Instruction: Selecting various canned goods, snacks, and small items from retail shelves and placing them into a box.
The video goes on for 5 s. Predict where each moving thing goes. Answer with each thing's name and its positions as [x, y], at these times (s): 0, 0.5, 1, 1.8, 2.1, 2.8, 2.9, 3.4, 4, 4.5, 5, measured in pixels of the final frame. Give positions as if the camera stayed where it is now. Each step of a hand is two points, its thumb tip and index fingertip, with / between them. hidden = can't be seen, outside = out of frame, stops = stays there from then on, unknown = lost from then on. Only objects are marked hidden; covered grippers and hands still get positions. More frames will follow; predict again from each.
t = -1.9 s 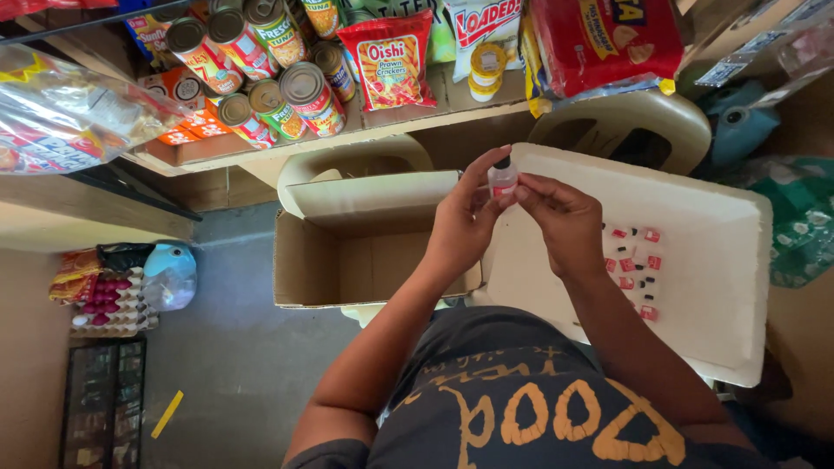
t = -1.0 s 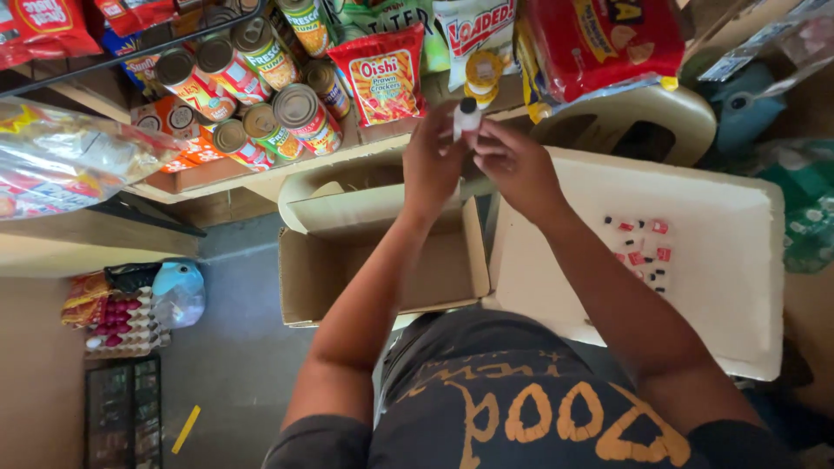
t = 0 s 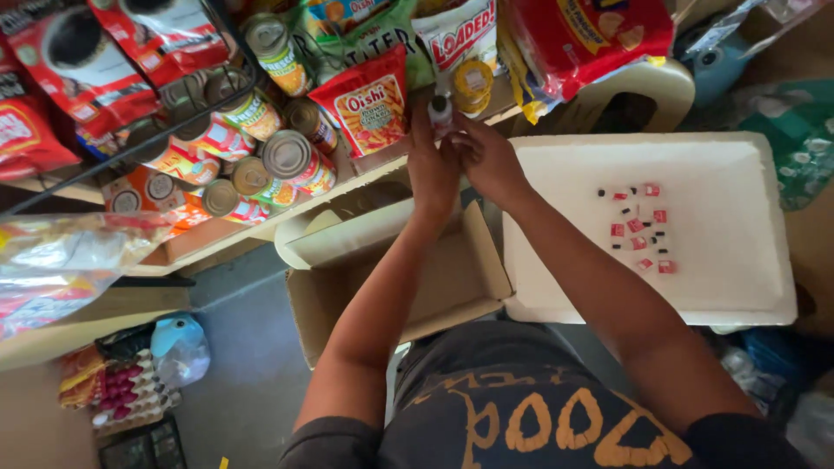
red Fita crackers pack: [589, 35] [589, 35] [581, 21] [568, 22] [586, 9] outside outside outside outside outside outside
left hand: [446, 142]/[420, 98] [458, 141]/[426, 95] [567, 73]/[516, 62] [563, 33]/[509, 34] [579, 36]/[511, 18] [571, 10]/outside [572, 10]/outside [553, 21]/outside [536, 20]/outside [532, 65]/[524, 15] [472, 116]/[465, 82]
right hand: [462, 149]/[454, 110] [543, 141]/[543, 121] [679, 38]/[659, 49] [637, 42]/[630, 42] [647, 48]/[640, 40] [661, 10]/outside [653, 13]/outside [606, 25]/[612, 2] [541, 57]/outside [521, 30]/outside [506, 33]/outside

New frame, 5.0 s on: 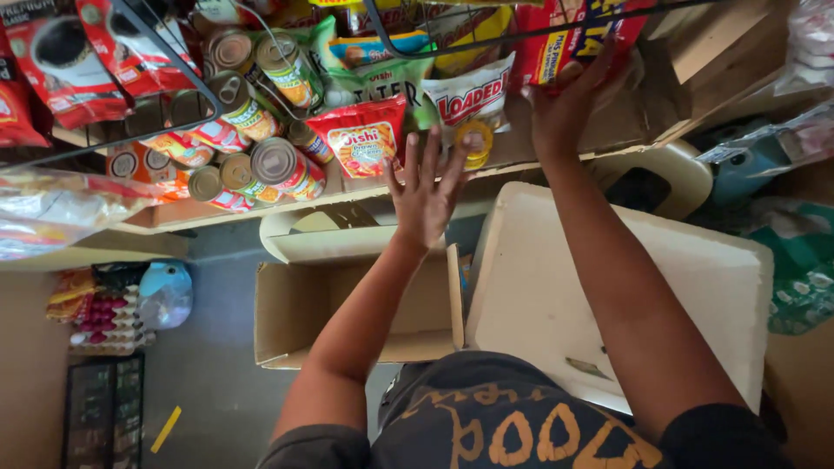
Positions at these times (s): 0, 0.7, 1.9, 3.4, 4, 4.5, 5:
small clear bottle with black cap and red label: [440, 168] [440, 168] [440, 168] [442, 173] [578, 118] [583, 101] [567, 91]
red Fita crackers pack: [573, 36] [564, 83] stops
stack of small yellow-lidded tubs: [473, 143] [473, 143] [485, 161] [639, 104] stops
left hand: [466, 170]/[462, 140] [447, 184]/[434, 152] [443, 175]/[420, 144] [388, 188]/[384, 157] [472, 204]/[466, 179] [497, 201]/[494, 171] [552, 196]/[544, 152]
right hand: [523, 90]/[613, 43] [466, 179]/[517, 127] [466, 174]/[503, 137] [441, 189]/[452, 178] [591, 109]/[591, 101] [580, 108]/[594, 78] [603, 199]/[657, 173]

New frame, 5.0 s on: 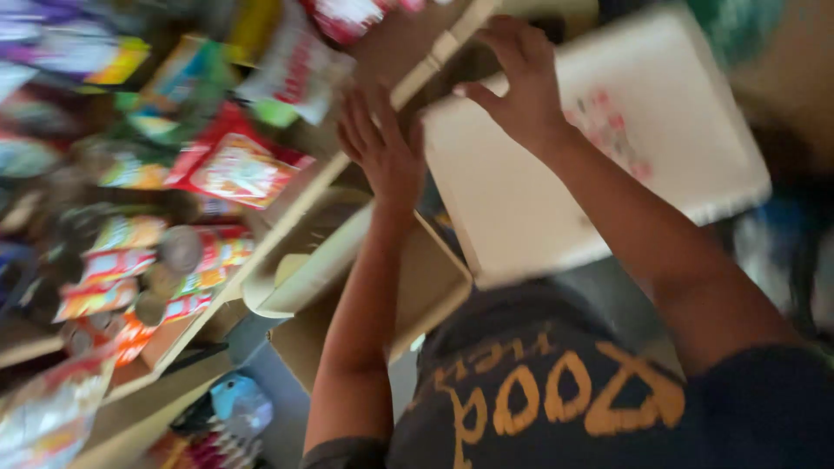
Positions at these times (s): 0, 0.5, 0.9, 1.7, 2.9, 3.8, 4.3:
small clear bottle with black cap and red label: [583, 175] [583, 175] [575, 178] [512, 198] [514, 187] [493, 179] [497, 179]
left hand: [419, 118]/[376, 85] [541, 195]/[544, 161] [548, 184]/[536, 156] [523, 183]/[513, 163] [483, 220]/[505, 216] [492, 231]/[472, 201] [495, 249]/[469, 215]
right hand: [460, 91]/[480, 36] [551, 191]/[555, 178] [579, 189]/[579, 163] [554, 185]/[551, 165] [521, 194]/[511, 185] [490, 215]/[483, 183] [481, 228]/[474, 188]

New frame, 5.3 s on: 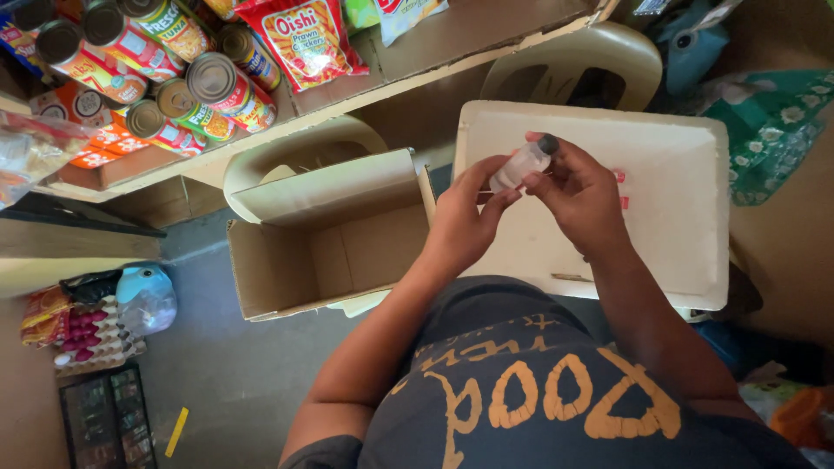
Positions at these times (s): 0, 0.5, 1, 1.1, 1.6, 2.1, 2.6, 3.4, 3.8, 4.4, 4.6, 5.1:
small clear bottle with black cap and red label: [523, 165] [522, 166] [514, 106] [515, 79] outside outside outside outside outside stops
small clear bottle with black cap and red label: [621, 242] [621, 242] [621, 242] [621, 242] [621, 242] [621, 242] [621, 242] [621, 242] [621, 242] [591, 215] [580, 205] [610, 181]
left hand: [515, 193]/[507, 159] [519, 189]/[504, 157] [511, 131]/[504, 88] [517, 112]/[507, 73] [493, 3]/outside outside outside [569, 225]/[572, 215] [586, 250]/[588, 242] [575, 202]/[574, 195] [578, 203]/[575, 176] [601, 202]/[596, 181]
right hand: [529, 177]/[532, 137] [542, 153]/[528, 141] [522, 119]/[530, 92] [523, 96]/[530, 80] [505, 16]/outside [516, 8]/outside [521, 23]/outside [589, 245]/[587, 236] [599, 257]/[610, 258] [596, 239]/[599, 248] [574, 212]/[571, 213] [623, 190]/[622, 175]

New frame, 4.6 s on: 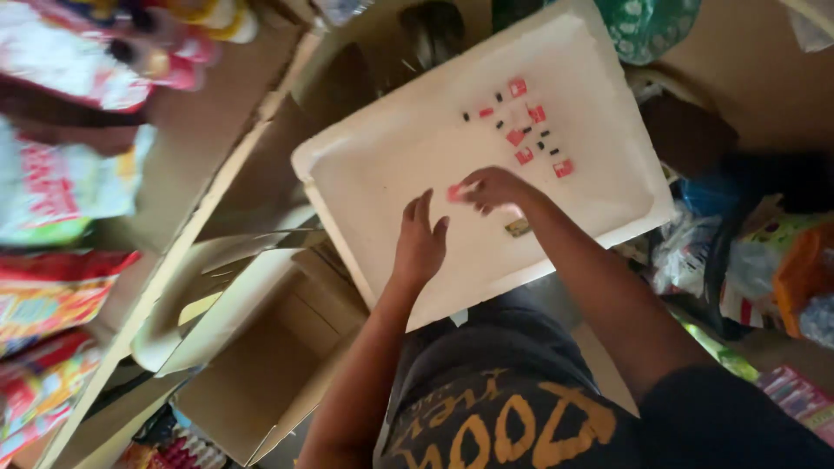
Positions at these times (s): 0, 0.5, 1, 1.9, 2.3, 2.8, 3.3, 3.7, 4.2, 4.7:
small clear bottle with black cap and red label: [464, 193] [413, 260] [367, 335] [331, 372] [340, 360] [355, 382] [337, 374] [336, 364] [337, 360] [342, 343]
left hand: [446, 218]/[428, 190] [426, 277]/[417, 243] [389, 359]/[364, 310] [296, 388]/[323, 316] [361, 397]/[342, 314] [331, 395]/[387, 370] [347, 414]/[350, 340] [362, 390]/[339, 329] [363, 383]/[331, 334] [375, 345]/[346, 299]
right hand: [467, 194]/[467, 192] [442, 251]/[433, 234] [405, 318]/[391, 307] [334, 382]/[300, 327] [346, 367]/[313, 320] [365, 389]/[323, 329] [342, 392]/[310, 324] [335, 358]/[323, 330] [358, 329]/[337, 326] [360, 338]/[338, 341]

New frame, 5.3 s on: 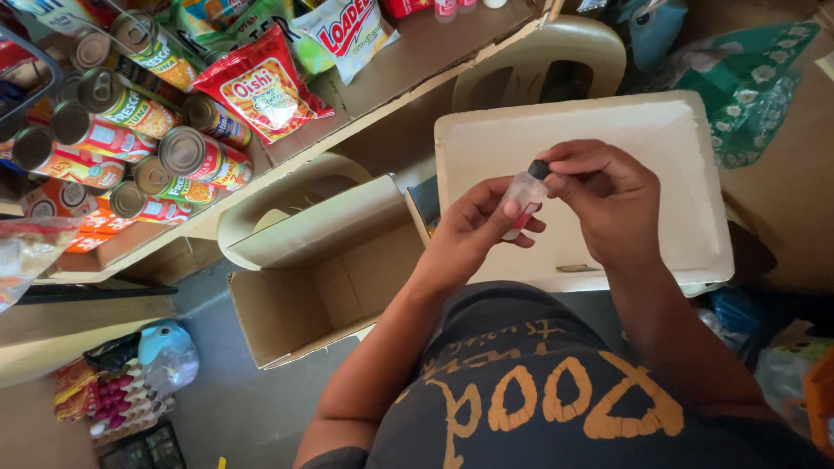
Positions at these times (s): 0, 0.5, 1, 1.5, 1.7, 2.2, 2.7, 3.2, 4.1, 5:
small clear bottle with black cap and red label: [523, 201] [502, 193] [497, 193] [497, 173] [496, 174] [501, 182] [502, 188] [506, 183] [500, 174] [489, 131]
left hand: [512, 204]/[527, 185] [499, 194]/[484, 140] [481, 181]/[482, 159] [494, 192]/[470, 136] [496, 193]/[467, 137] [463, 174]/[470, 145] [472, 179]/[482, 161] [480, 184]/[482, 151] [494, 196]/[474, 136] [477, 151]/[471, 120]
right hand: [549, 181]/[553, 165] [518, 212]/[516, 163] [508, 218]/[502, 179] [507, 202]/[506, 162] [504, 205]/[507, 160] [512, 214]/[513, 167] [505, 216]/[513, 170] [507, 213]/[516, 167] [508, 204]/[512, 165] [495, 152]/[497, 114]

